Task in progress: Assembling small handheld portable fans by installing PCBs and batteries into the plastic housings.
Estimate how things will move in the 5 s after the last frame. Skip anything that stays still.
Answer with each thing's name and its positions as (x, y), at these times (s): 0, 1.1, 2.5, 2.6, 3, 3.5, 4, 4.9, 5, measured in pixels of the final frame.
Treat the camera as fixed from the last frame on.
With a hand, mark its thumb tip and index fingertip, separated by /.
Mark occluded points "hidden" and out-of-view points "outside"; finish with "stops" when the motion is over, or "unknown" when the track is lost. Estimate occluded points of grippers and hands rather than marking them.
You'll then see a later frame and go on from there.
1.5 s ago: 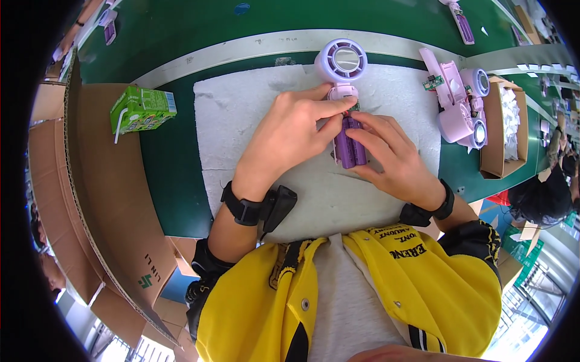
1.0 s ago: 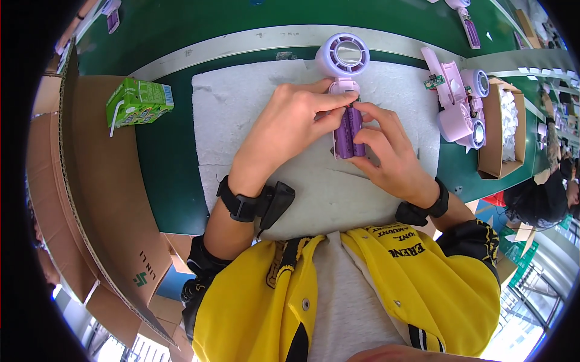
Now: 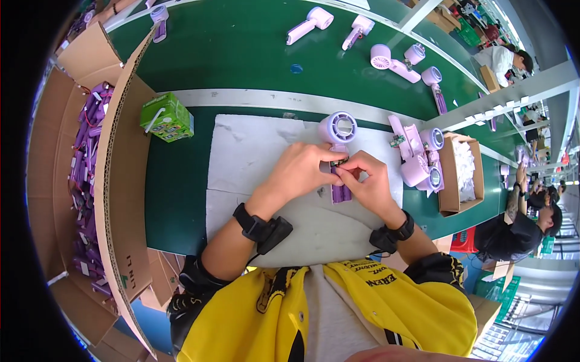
lilac handheld fan housing: (339, 148) (336, 65) stops
purple battery pack: (341, 188) (400, 71) stops
lilac handheld fan housing: (392, 64) (406, 73) (373, 150) (373, 151) (382, 147) (376, 150) (353, 148) (346, 140) (346, 140)
purple battery pack: hidden hidden hidden hidden (149, 100) (127, 68) (384, 162) (348, 180) (347, 181)
left hand: (335, 183)/(342, 154) (327, 144)/(330, 133) (371, 153)/(370, 141) (369, 158)/(367, 143) (376, 156)/(377, 141) (370, 163)/(370, 150) (346, 158)/(346, 151) (317, 177)/(322, 162) (316, 178)/(321, 163)
right hand: (339, 173)/(342, 167) (409, 84)/(413, 76) (215, 163)/(188, 131) (136, 124)/(121, 106) (146, 96)/(143, 91) (131, 21)/(143, 12) (379, 129)/(378, 131) (336, 173)/(341, 164) (335, 174)/(340, 166)

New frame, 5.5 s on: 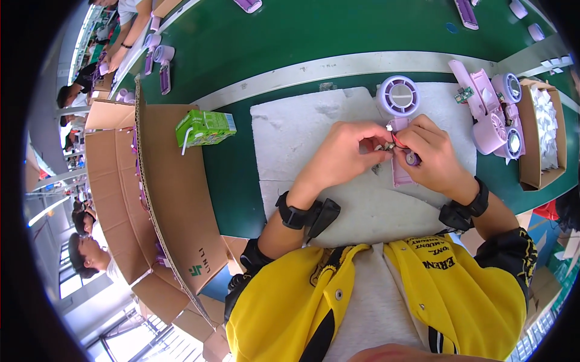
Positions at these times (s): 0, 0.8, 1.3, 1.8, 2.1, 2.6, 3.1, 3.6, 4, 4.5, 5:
purple battery pack: (412, 158) (414, 157) (413, 154) (420, 147) (422, 145) (420, 148) (420, 149) (421, 149) (421, 149) (419, 142) (404, 143)
small green circuit board: (384, 147) (372, 138) (376, 131) (380, 125) (375, 137) (375, 129) (378, 128) (382, 127) (388, 129) (395, 128) (386, 130)
left hand: (383, 158)/(390, 142) (378, 148)/(381, 138) (384, 138)/(383, 138) (383, 140)/(388, 136) (382, 145)/(391, 130) (376, 146)/(379, 123) (378, 145)/(378, 126) (379, 143)/(384, 124) (379, 142)/(391, 119) (381, 139)/(391, 119) (369, 139)/(378, 123)
right hand: (400, 150)/(402, 144) (393, 152)/(394, 143) (393, 144)/(395, 137) (396, 143)/(394, 133) (396, 142)/(394, 134) (394, 145)/(393, 137) (394, 145)/(394, 137) (396, 144)/(397, 137) (398, 145)/(396, 134) (399, 139)/(401, 118) (384, 138)/(387, 116)

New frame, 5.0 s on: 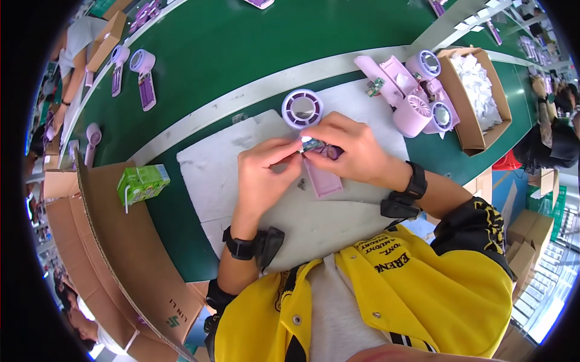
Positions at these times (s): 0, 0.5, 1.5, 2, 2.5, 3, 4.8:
lilac handheld fan housing: (310, 136) (310, 136) (314, 137) (312, 136) (308, 139) (288, 130) (295, 132)
purple battery pack: (333, 152) (335, 153) (353, 153) (352, 154) (357, 154) (337, 134) (337, 136)
small green circuit board: (313, 145) (316, 148) (323, 148) (322, 148) (321, 147) (299, 138) (307, 130)
left hand: (299, 157)/(304, 140) (299, 158)/(302, 141) (311, 162)/(317, 138) (312, 154)/(317, 135) (308, 157)/(322, 139) (292, 151)/(303, 130) (302, 141)/(309, 122)
right hand: (313, 152)/(310, 131) (314, 157)/(306, 135) (332, 152)/(329, 140) (332, 151)/(328, 137) (347, 167)/(327, 135) (359, 132)/(350, 117) (357, 135)/(358, 132)

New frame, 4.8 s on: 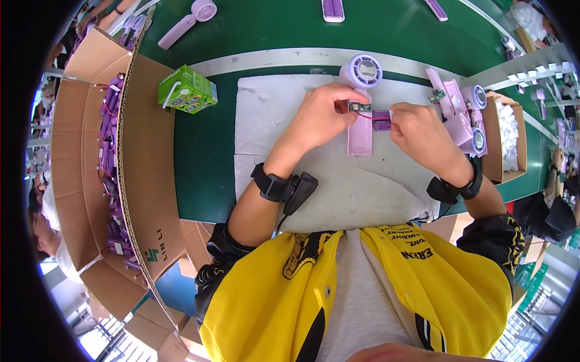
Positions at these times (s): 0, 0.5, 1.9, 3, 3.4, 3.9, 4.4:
purple battery pack: (384, 120) (390, 119) (391, 138) (363, 136) (362, 132) (360, 130) (357, 136)
white adhesive backing paper: (391, 116) (452, 51) (471, 50) stops
left hand: (351, 115)/(363, 101) (351, 118)/(365, 104) (352, 121)/(364, 103) (346, 118)/(366, 103) (346, 116)/(367, 102) (345, 134)/(361, 105) (350, 133)/(363, 103)
right hand: (400, 127)/(402, 124) (436, 82)/(437, 68) (398, 172)/(375, 115) (366, 163)/(365, 139) (363, 160)/(368, 143) (352, 157)/(360, 121) (361, 159)/(359, 119)

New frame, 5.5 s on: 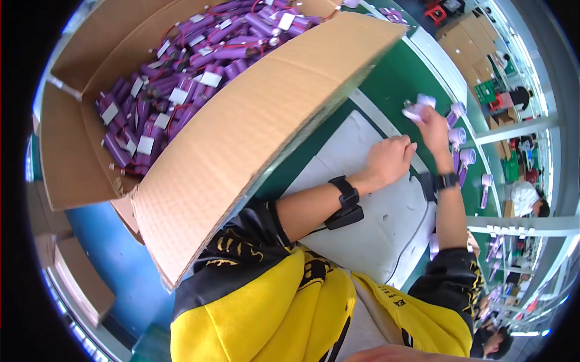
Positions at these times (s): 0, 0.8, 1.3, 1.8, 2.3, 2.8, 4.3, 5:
lilac handheld fan housing: (419, 109) (404, 207) (410, 211) (409, 202) (407, 192) (420, 189) stops
purple battery pack: hidden hidden (263, 34) outside (432, 196) (394, 215) (400, 213) (386, 213)
left hand: (413, 147)/(402, 148) (408, 207)/(412, 196) (417, 207)/(420, 197) unknown
right hand: (414, 120)/(417, 113) (428, 177)/(433, 169) (260, 50)/(255, 34) (388, 17)/outside (424, 200)/(432, 181) (384, 207)/(399, 195) (390, 205)/(399, 201) (378, 207)/(391, 199)

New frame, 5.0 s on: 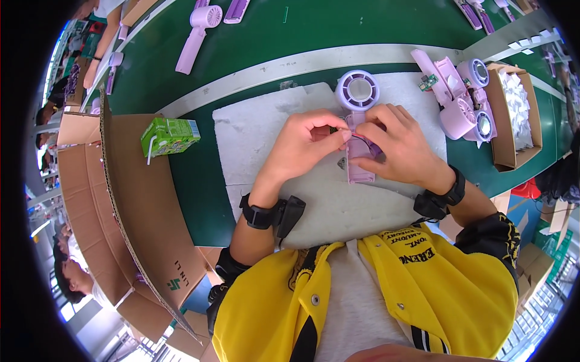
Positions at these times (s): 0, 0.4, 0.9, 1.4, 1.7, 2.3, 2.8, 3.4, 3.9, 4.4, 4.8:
purple battery pack: (374, 149) (386, 143) (386, 146) (384, 144) (384, 143) (386, 136) (385, 137) (385, 136) (390, 145) (396, 146) (394, 148)
small green circuit board: (337, 130) (339, 130) (340, 129) (345, 124) (347, 126) (357, 122) (362, 122) (364, 123) (364, 124) (366, 131) (365, 132)
left hand: (346, 136)/(348, 133) (348, 141)/(352, 134) (343, 144)/(350, 120) (342, 141)/(346, 117) (340, 141)/(350, 122) (344, 137)/(359, 113) (345, 133)/(354, 115) (345, 133)/(354, 118) (348, 137)/(358, 116) (350, 140)/(364, 117) (353, 135)/(365, 116)

